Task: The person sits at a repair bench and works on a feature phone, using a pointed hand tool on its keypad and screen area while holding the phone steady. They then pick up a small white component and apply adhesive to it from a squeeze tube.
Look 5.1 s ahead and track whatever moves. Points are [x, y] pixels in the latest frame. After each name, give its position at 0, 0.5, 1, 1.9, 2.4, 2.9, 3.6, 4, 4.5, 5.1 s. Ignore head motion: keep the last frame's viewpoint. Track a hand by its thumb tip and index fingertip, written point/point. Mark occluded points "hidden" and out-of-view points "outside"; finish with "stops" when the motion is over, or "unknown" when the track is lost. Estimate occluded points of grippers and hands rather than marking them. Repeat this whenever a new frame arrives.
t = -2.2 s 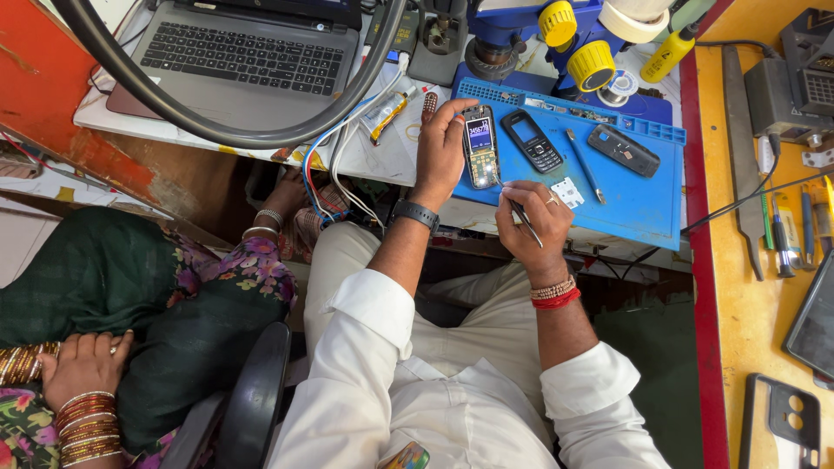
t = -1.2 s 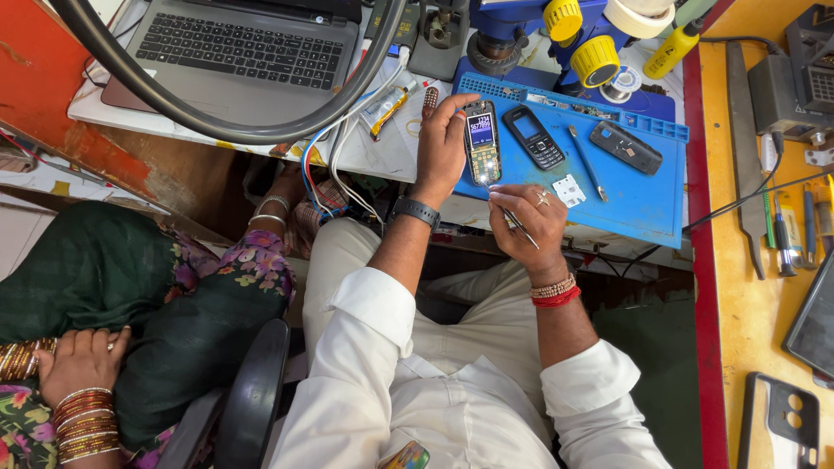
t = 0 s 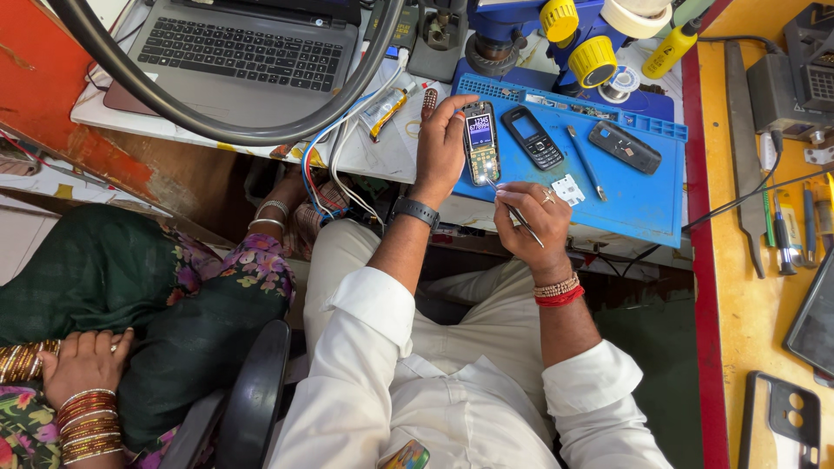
metal tweezers: [521, 219] [527, 218] [527, 217] [528, 215] [527, 212] [526, 211] [524, 207] [529, 207] [668, 209] [609, 196]
left hand: [461, 115]/[479, 100] [460, 116]/[478, 99] [459, 115]/[479, 100] [460, 116]/[479, 101] [461, 117]/[481, 101] [464, 117]/[483, 102] [464, 116]/[482, 100] [461, 119]/[480, 102] [468, 119]/[475, 99] [495, 146]/[471, 109]
right hand: [499, 195]/[502, 195] [505, 195]/[510, 196] [507, 195]/[513, 195] [507, 196]/[513, 195] [506, 188]/[510, 184] [506, 187]/[510, 183] [504, 184]/[509, 181] [508, 185]/[513, 181] [655, 187]/[659, 188] [590, 188]/[608, 179]

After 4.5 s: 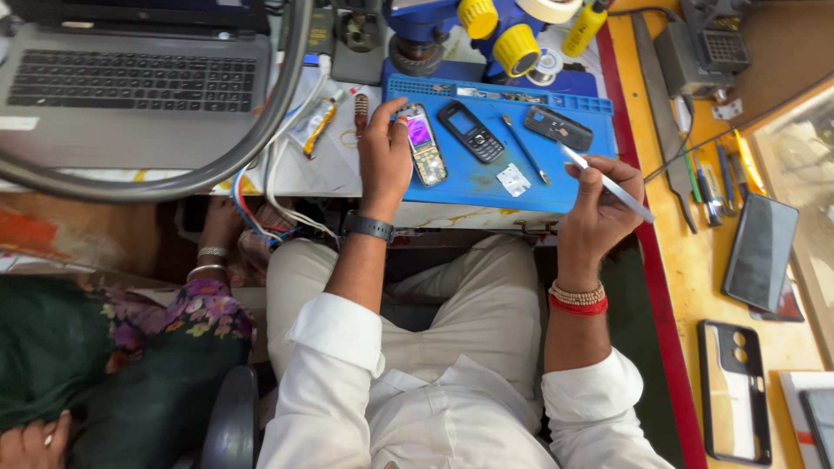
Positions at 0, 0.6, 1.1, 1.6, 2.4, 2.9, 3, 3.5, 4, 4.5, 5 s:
metal tweezers: [606, 184] [551, 177] [514, 173] [515, 192] [517, 182] [533, 193] [562, 194] [664, 225] [571, 180] [567, 188] [580, 182]
small white keypad dome sheet: [513, 180] [513, 180] [514, 174] [517, 173] [514, 177] [547, 170] [553, 168] [619, 175] [536, 176] [531, 167] [518, 159]
left hand: [402, 119]/[406, 98] [434, 143]/[403, 108] [474, 169]/[467, 131] [495, 205]/[491, 186] [491, 208]/[495, 169] [512, 220]/[493, 171] [533, 242]/[501, 175] [555, 276]/[549, 204] [527, 219]/[531, 187] [528, 239]/[527, 192] [534, 226]/[523, 183]
right hand: [591, 164]/[595, 164] [532, 172]/[547, 160] [500, 185]/[516, 167] [512, 188]/[520, 171] [501, 194]/[512, 168] [534, 170]/[540, 174] [566, 167]/[570, 172] [646, 177]/[632, 186] [550, 171]/[549, 173] [559, 187]/[561, 174] [565, 191]/[560, 181]

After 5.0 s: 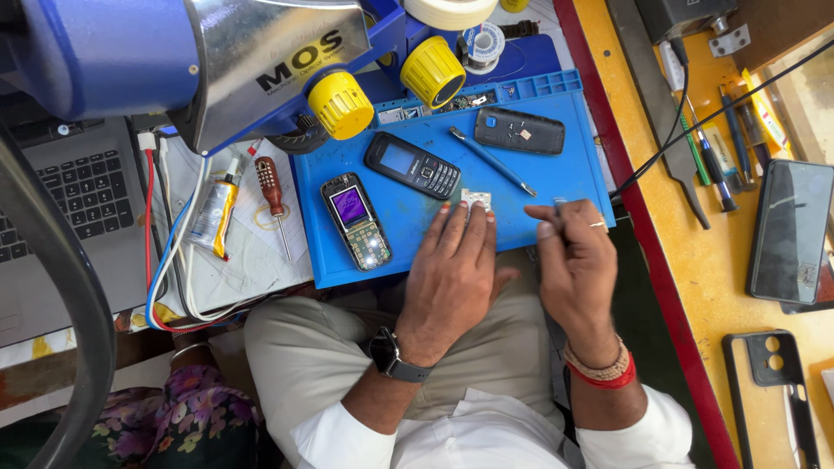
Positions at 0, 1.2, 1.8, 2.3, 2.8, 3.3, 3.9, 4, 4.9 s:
metal tweezers: [559, 208] [534, 221] [534, 219] [536, 219] [540, 221] stops
left hand: [515, 271]/[490, 218] [499, 266]/[476, 226] stops
right hand: [543, 223]/[534, 212] [499, 216]/[513, 210] [501, 214]/[513, 210] [502, 215]/[514, 209] [506, 217]/[516, 214] [504, 218]/[516, 215] [508, 224]/[522, 220] stops

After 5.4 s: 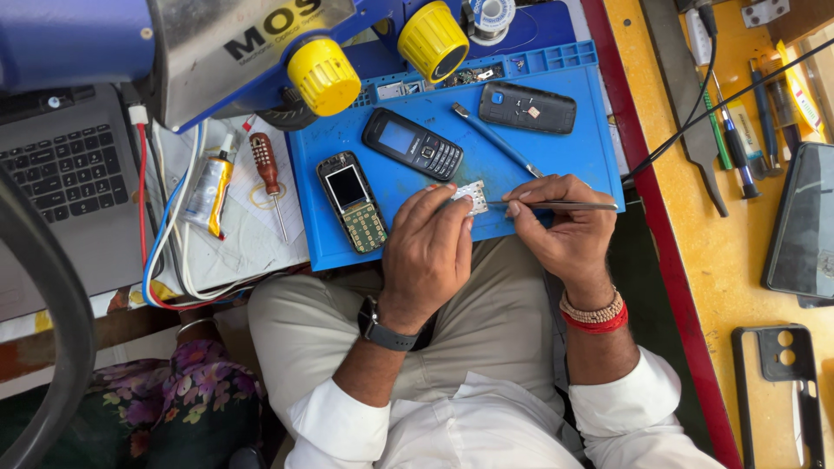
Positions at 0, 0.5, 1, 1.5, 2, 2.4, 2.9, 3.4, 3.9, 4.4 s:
metal tweezers: [553, 205] [543, 207] [544, 206] [542, 206] [538, 204] [571, 191] [613, 131] [603, 133] [593, 136] [583, 138]
blue-handled scalpel: [496, 141] [496, 141] [496, 141] [496, 141] [496, 141] [496, 141] [496, 141] [496, 139] [562, 138] [516, 162]
left hand: [471, 219]/[468, 199] [473, 213]/[466, 187] [474, 213]/[467, 188] [473, 212]/[468, 187] [473, 212]/[468, 184] [473, 211]/[471, 185] [470, 208]/[471, 188] [470, 208]/[477, 196] [468, 209]/[471, 187] [495, 240]/[476, 195]
right hand: [514, 203]/[529, 201] [506, 204]/[517, 202] [507, 203]/[520, 200] [506, 203]/[516, 198] [501, 197]/[512, 194] [538, 180]/[548, 174] [607, 154]/[617, 148] [531, 157]/[540, 145] [532, 154]/[539, 144] [499, 176]/[500, 167]

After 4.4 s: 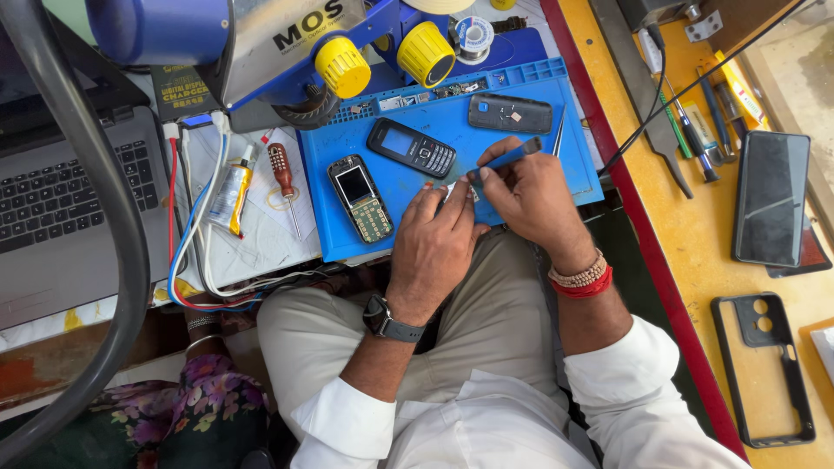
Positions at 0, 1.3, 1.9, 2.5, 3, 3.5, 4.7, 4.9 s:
blue-handled scalpel: [503, 159] [505, 156] [511, 164] [515, 174] [506, 173] [506, 157] [551, 160] [567, 164]
left hand: [489, 229]/[469, 189] [493, 244]/[471, 195] [496, 245]/[471, 195] [496, 244]/[470, 193] [496, 246]/[470, 193] [493, 248]/[474, 195] [498, 245]/[469, 196] [496, 240]/[471, 189]
right hand: [489, 172]/[489, 165] [489, 171]/[493, 170] [492, 180]/[494, 179] [494, 183]/[497, 179] [490, 181]/[494, 174] [489, 172]/[492, 168] [520, 159]/[527, 157] [535, 160]/[543, 161]

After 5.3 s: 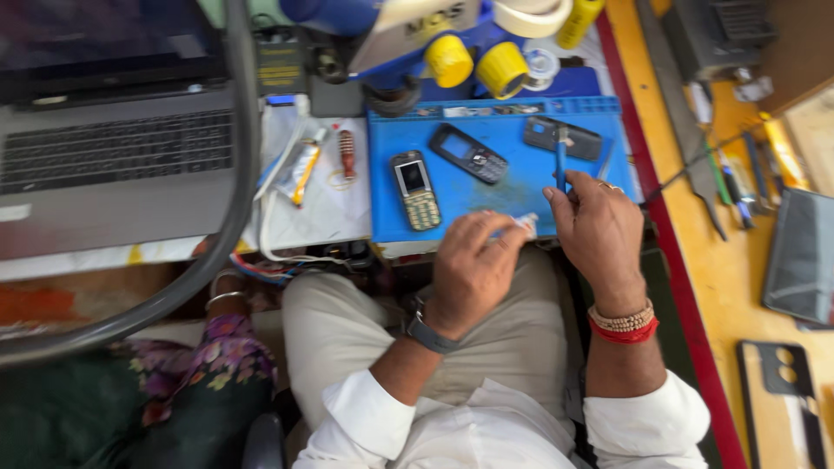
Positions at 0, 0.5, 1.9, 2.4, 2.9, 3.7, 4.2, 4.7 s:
small white keypad dome sheet: [521, 225] [489, 254] [470, 230] [462, 248] [480, 203] [489, 206] stops
blue-handled scalpel: [560, 159] [534, 162] stops
left hand: [521, 239]/[525, 228] [481, 258]/[464, 239] [423, 264]/[422, 260] [449, 262]/[454, 262] [409, 233]/[394, 205] [431, 271]/[423, 274] [458, 328]/[459, 316] [420, 331]/[418, 327]
right hand: [549, 190]/[562, 182] [512, 209]/[508, 206] [480, 234]/[477, 238] [474, 253]/[473, 244] [488, 205]/[487, 197] [492, 217]/[489, 213] [448, 289]/[458, 271] outside

